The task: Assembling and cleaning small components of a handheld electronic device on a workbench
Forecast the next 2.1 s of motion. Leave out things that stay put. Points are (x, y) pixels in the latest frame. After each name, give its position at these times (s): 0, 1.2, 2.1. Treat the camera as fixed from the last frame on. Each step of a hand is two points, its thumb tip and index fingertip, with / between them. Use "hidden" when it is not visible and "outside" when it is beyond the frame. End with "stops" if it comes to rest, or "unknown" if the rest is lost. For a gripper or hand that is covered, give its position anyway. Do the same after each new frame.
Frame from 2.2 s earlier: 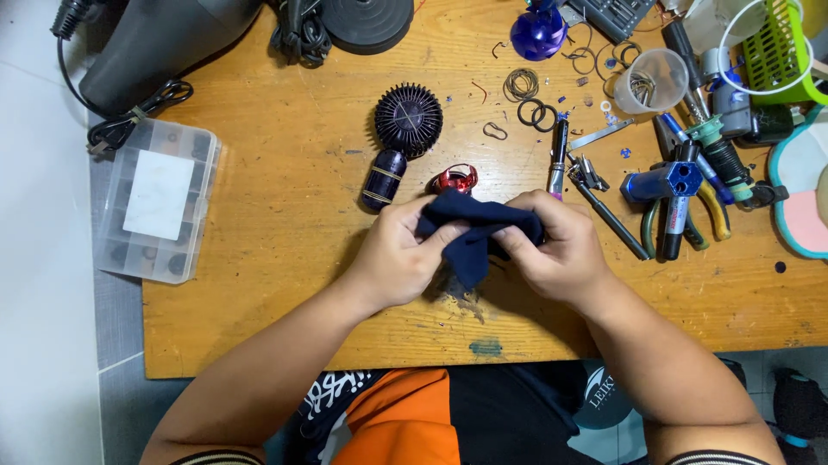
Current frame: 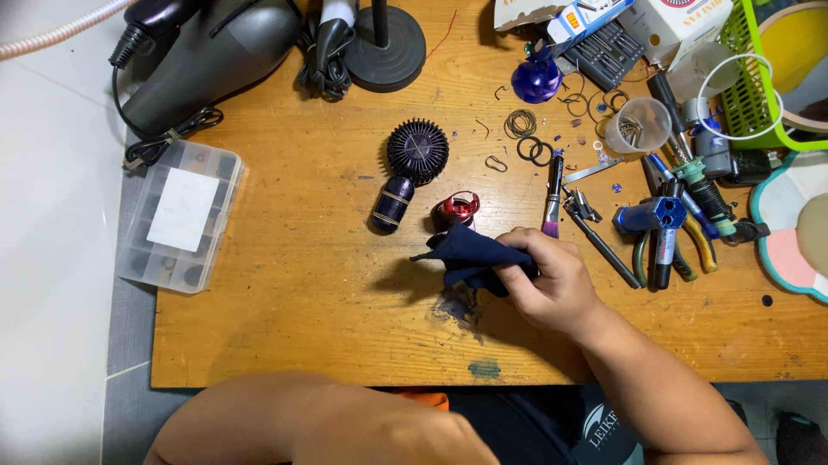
right hand: (496, 253)/(493, 253) (497, 250)/(493, 246) (509, 240)/(500, 231)

